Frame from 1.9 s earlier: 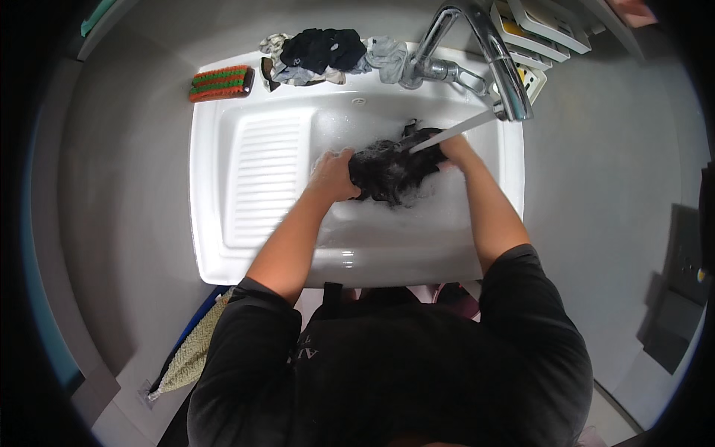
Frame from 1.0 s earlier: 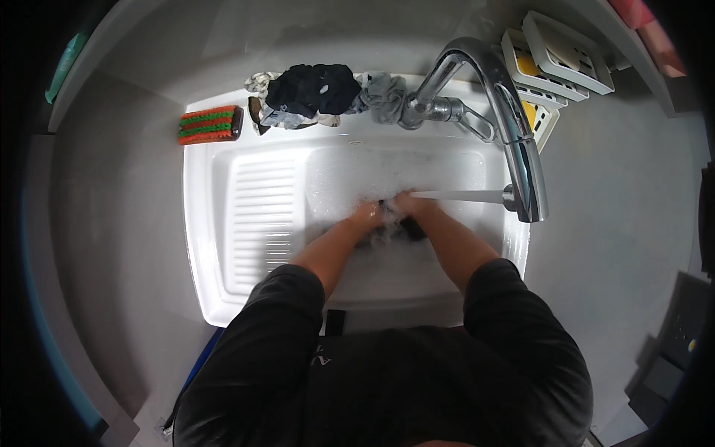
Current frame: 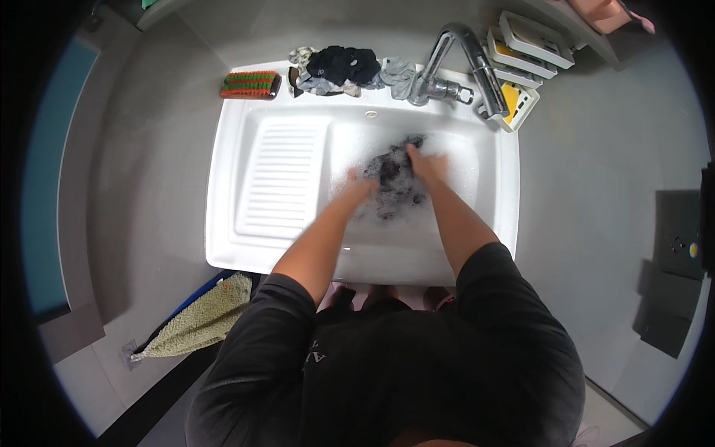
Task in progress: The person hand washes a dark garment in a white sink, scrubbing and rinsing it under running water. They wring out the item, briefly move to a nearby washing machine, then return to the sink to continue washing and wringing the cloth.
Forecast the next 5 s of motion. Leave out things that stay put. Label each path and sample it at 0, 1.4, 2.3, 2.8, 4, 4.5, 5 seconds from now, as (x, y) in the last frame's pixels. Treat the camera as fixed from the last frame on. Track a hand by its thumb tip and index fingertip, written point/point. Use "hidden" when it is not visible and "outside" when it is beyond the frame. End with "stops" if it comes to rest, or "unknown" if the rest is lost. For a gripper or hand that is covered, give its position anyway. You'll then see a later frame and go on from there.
dark maroon garment with white trim: (394, 173) (356, 163) (306, 176) (334, 185) (376, 180) (337, 181) (316, 192)
left hand: (382, 182)/(359, 173) (296, 118)/(302, 124) (247, 192)/(232, 191) (297, 217)/(268, 202) (331, 139)/(321, 120) (242, 181)/(246, 183) (297, 220)/(278, 195)
right hand: (406, 149)/(425, 155) (370, 159)/(375, 132) (357, 184)/(350, 161) (414, 198)/(406, 190) (463, 132)/(458, 142) (336, 109)/(346, 96) (269, 165)/(276, 154)

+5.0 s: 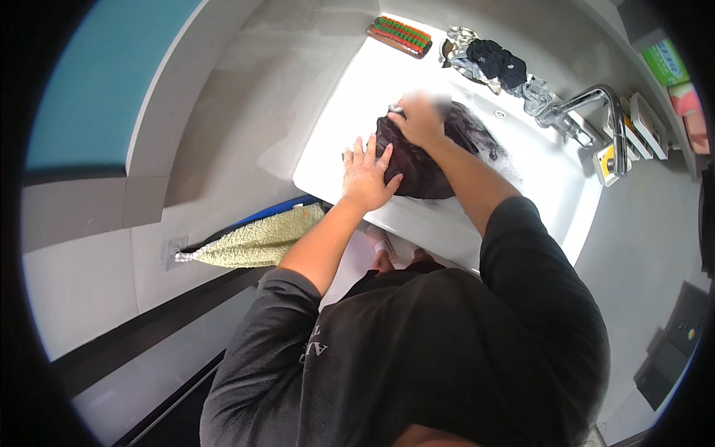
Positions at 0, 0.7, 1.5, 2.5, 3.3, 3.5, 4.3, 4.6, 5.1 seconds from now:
dark maroon garment with white trim: (425, 159) (419, 152) (439, 154) (443, 157) (432, 165) (438, 162) (447, 168) (428, 157) (421, 151)
left hand: (398, 176)/(388, 146) (400, 173)/(377, 138) (387, 174)/(386, 142) (391, 159)/(387, 126) (402, 173)/(379, 140) (403, 174)/(387, 141) (396, 169)/(389, 134) (384, 173)/(384, 144) (374, 184)/(375, 158)
right hand: (389, 115)/(398, 108) (398, 91)/(409, 91) (538, 164)/(535, 171) (463, 108)/(456, 117) (384, 122)/(391, 121) (380, 128)/(387, 127) (388, 150)/(404, 147) (405, 99)/(415, 104) (427, 94)/(439, 93)

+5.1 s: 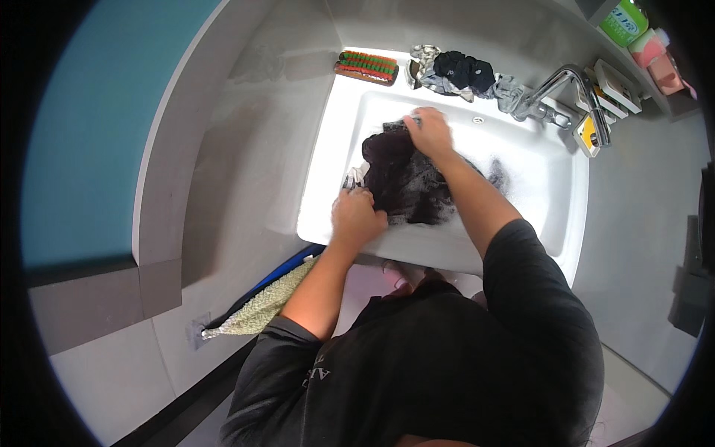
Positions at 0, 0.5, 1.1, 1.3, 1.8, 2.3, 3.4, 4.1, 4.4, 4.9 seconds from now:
dark maroon garment with white trim: (412, 175) (410, 163) (407, 181) (426, 183) (409, 185) (403, 177) (401, 168) (403, 180) (406, 176) (411, 197)
left hand: (375, 219)/(369, 193) (359, 167)/(352, 149) (387, 210)/(375, 181) (390, 207)/(376, 176) (394, 205)/(378, 172) (392, 203)/(372, 166) (388, 199)/(371, 165) (399, 200)/(380, 170) (399, 198)/(379, 170) (395, 203)/(377, 178)
right hand: (404, 119)/(415, 114) (420, 83)/(428, 78) (398, 137)/(406, 125) (372, 180)/(380, 171) (385, 142)/(392, 145) (384, 113)/(389, 112) (461, 167)/(452, 171) (375, 132)/(384, 124) (382, 120)/(393, 118) (371, 136)/(378, 131)

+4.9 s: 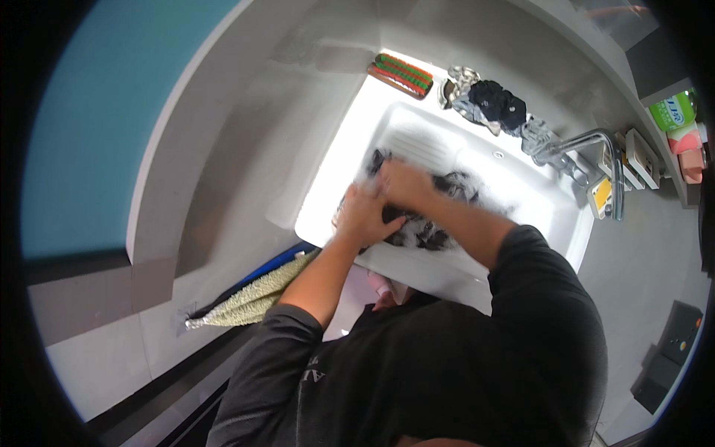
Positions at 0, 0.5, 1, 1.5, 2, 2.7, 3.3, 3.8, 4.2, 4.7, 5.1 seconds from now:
dark maroon garment with white trim: (417, 215) (408, 204) (419, 197) (420, 196) (409, 196) (401, 188) (404, 186) (408, 187) (408, 191) (403, 201) (400, 202)
left hand: (400, 217)/(388, 188) (393, 208)/(376, 175) (387, 204)/(377, 173) (420, 171)/(425, 132) (364, 169)/(358, 156) (408, 210)/(392, 164) (397, 205)/(386, 167) (399, 204)/(388, 175) (404, 208)/(388, 168) (391, 202)/(381, 174) (393, 205)/(384, 178)
right hand: (392, 144)/(400, 141) (377, 160)/(388, 161) (429, 139)/(441, 132) (468, 194)/(467, 194) (430, 127)/(436, 107) (409, 148)/(409, 143) (403, 141)/(401, 126) (410, 129)/(417, 119) (414, 139)/(416, 135) (382, 152)/(389, 158) (391, 161)/(400, 165)

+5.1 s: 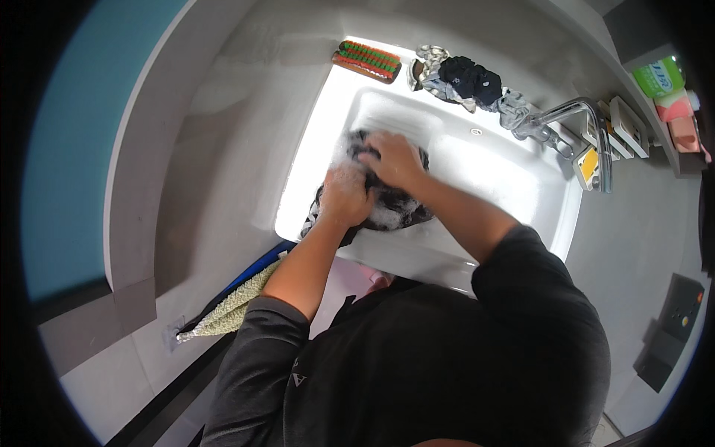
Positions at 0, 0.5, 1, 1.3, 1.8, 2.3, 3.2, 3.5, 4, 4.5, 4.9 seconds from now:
dark maroon garment with white trim: (378, 190) (369, 184) (370, 201) (371, 191) (388, 168) (343, 152) (356, 150) (353, 153) (350, 152) (361, 153) (360, 158)
left hand: (371, 194)/(359, 167) (371, 190)/(360, 148) (368, 180)/(365, 165) (374, 179)/(373, 130) (357, 190)/(369, 169) (304, 174)/(301, 175) (371, 209)/(365, 171) (380, 206)/(363, 170) (378, 214)/(365, 178) (369, 205)/(370, 195) (369, 202)/(366, 200)
right hand: (363, 149)/(373, 152) (370, 155)/(374, 142) (364, 168)/(369, 161) (376, 127)/(374, 134) (402, 120)/(405, 112) (368, 164)/(375, 148) (377, 151)/(385, 145) (381, 142)/(392, 135) (370, 155)/(375, 154) (496, 191)/(498, 194) (457, 161)/(440, 165)

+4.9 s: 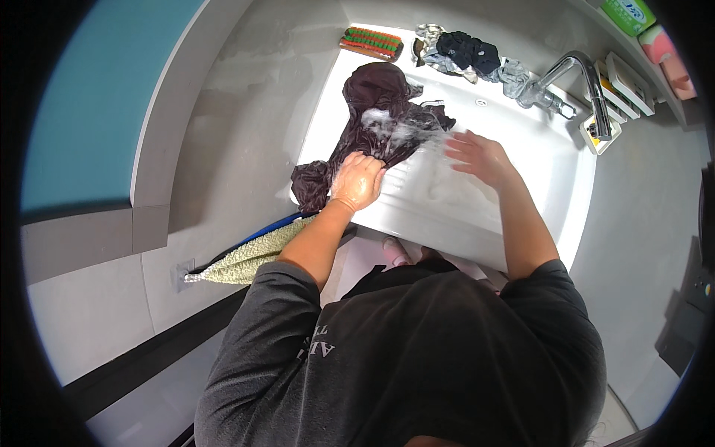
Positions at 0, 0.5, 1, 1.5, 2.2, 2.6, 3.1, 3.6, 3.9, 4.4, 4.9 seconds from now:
dark maroon garment with white trim: (373, 131) (372, 131) (367, 132) (370, 135) (377, 132) (368, 134) (373, 136) (373, 133) (373, 132) (366, 138) (350, 133)
left hand: (382, 172)/(379, 170) (380, 183)/(380, 173) (397, 162)/(390, 130) (405, 178)/(396, 145) (390, 184)/(385, 151) (397, 180)/(389, 145) (379, 191)/(389, 164) (398, 187)/(398, 156) (386, 181)/(396, 167) (378, 154)/(357, 126) (305, 139)/(317, 125)
right hand: (467, 133)/(452, 139) (460, 134)/(451, 139) (402, 114)/(416, 105) (403, 107)/(408, 113) (424, 98)/(432, 101) (403, 124)/(408, 132) (415, 104)/(420, 103) (405, 117)/(407, 117) (423, 103)/(428, 103) (389, 93)/(401, 87) (409, 68)/(412, 67)

